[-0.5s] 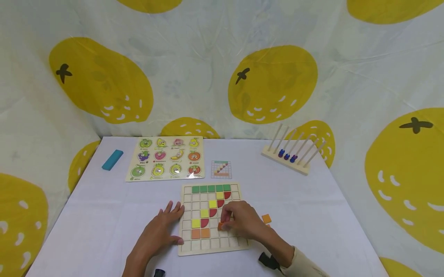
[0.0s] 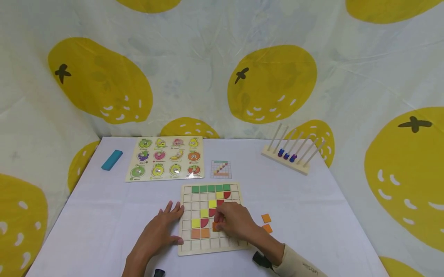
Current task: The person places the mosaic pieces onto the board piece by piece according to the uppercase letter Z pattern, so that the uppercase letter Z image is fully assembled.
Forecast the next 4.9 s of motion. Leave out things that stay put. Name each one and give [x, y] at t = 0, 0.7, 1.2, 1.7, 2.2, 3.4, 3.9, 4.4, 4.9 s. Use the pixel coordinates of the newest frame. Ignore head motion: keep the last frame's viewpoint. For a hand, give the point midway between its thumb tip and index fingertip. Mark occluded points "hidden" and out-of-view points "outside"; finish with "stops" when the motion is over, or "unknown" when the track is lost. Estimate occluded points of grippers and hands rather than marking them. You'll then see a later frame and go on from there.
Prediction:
orange square mosaic tile: [266, 219] [266, 219] [266, 219] [266, 219] hidden [254, 218] [227, 225] [223, 228] [223, 229]
right hand: [219, 228] [221, 230] [217, 231] [219, 231] [248, 219] [258, 218] [231, 224] [224, 228] [224, 228]

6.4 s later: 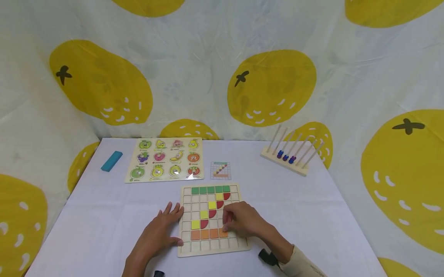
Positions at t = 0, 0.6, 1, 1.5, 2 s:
orange square mosaic tile: hidden hidden [262, 226] [251, 219] [231, 225]
right hand: [228, 228] [261, 225] [267, 228] [255, 220] [235, 226]

